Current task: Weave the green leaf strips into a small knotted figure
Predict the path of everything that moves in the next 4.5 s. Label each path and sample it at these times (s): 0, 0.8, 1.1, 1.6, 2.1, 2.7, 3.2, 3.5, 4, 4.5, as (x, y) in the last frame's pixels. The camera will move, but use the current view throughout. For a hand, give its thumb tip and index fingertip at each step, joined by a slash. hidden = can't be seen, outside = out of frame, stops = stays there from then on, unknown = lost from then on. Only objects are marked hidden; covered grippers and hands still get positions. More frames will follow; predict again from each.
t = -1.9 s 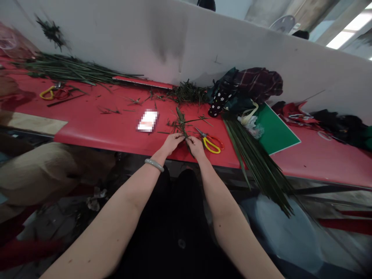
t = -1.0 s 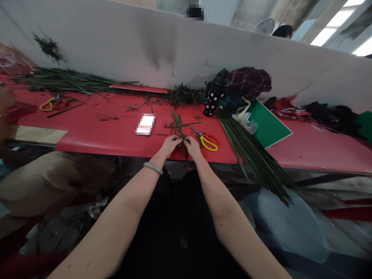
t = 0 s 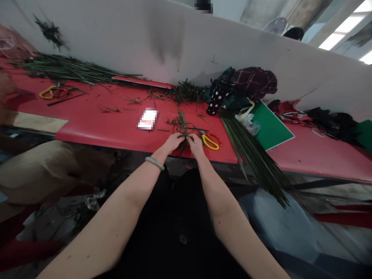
woven green leaf figure: (184, 131) (184, 132) (182, 131) (181, 131) (179, 129) (177, 129) (177, 128) (182, 132) stops
left hand: (186, 138)/(187, 138) (186, 137)/(184, 138) (183, 136)/(182, 136) (183, 134)/(181, 135) (180, 132)/(179, 132) (177, 131)/(176, 130) (178, 131)/(177, 130) (183, 135)/(182, 135) (184, 137)/(183, 136) (187, 138)/(186, 136)
right hand: (187, 137)/(187, 138) (189, 137)/(189, 138) (188, 136)/(188, 138) (191, 137)/(191, 137) (196, 135)/(195, 135) (203, 135)/(202, 134) (204, 135)/(203, 134) (186, 138)/(185, 138) stops

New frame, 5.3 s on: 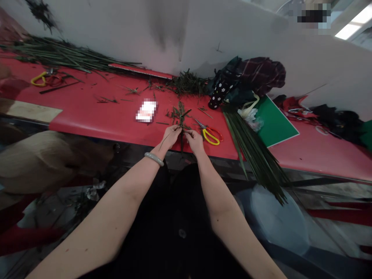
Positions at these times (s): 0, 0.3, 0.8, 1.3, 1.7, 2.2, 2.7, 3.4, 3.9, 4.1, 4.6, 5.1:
woven green leaf figure: (182, 126) (182, 125) (184, 125) (186, 127) (188, 127) (189, 129) (190, 128) (187, 128) (186, 128) (187, 129) (183, 126) (186, 127)

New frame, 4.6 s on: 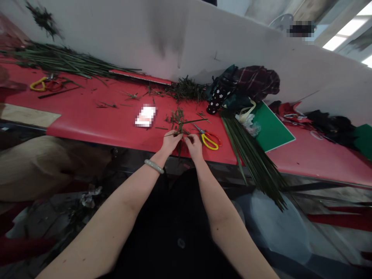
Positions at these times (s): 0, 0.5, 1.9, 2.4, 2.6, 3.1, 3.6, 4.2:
scissors with yellow and red handles: (207, 138) (207, 138) (207, 138) (207, 138) (207, 138) (205, 137) (222, 127) (210, 157)
left hand: (183, 134)/(181, 136) (184, 134)/(185, 134) (188, 139)/(188, 141) (185, 135)/(185, 136) (181, 133)/(180, 134) stops
right hand: (185, 138)/(187, 136) (187, 139)/(185, 136) (188, 137)/(189, 137) (194, 136)/(195, 136) (198, 134)/(198, 136) (207, 141)/(208, 137) (218, 132)/(220, 127) (202, 156)/(206, 154)

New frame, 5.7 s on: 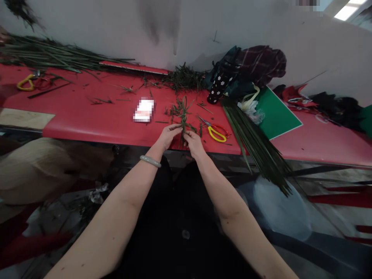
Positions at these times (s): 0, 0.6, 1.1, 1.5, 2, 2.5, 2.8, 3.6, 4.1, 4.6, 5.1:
right hand: (182, 133)/(182, 135) (183, 133)/(182, 132) (185, 129)/(186, 130) (184, 130)/(183, 131) (189, 129)/(187, 130) (189, 129)/(189, 127) (192, 128)/(192, 126) (189, 129)/(188, 127) (178, 134)/(178, 134) stops

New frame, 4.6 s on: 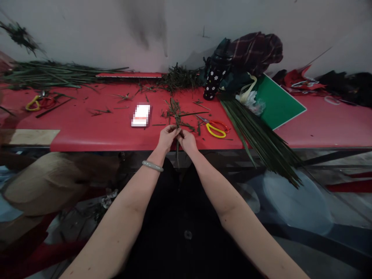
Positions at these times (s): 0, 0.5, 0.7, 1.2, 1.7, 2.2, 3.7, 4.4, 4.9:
right hand: (176, 135)/(175, 134) (177, 133)/(176, 134) (177, 134)/(176, 135) (183, 129)/(183, 129) (183, 130)/(183, 131) (186, 127)/(187, 124) (188, 126)/(188, 125) (182, 127)/(183, 129) (176, 127)/(180, 130)

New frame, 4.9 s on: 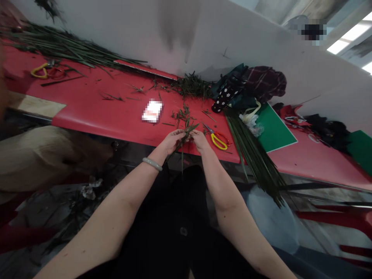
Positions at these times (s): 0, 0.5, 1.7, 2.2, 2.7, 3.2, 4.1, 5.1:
right hand: (187, 130)/(189, 134) (186, 133)/(187, 133) (195, 131)/(193, 132) (190, 129)/(187, 129) (188, 134)/(188, 134) (189, 135)/(186, 131) (186, 136)/(186, 137) (190, 131)/(184, 136)

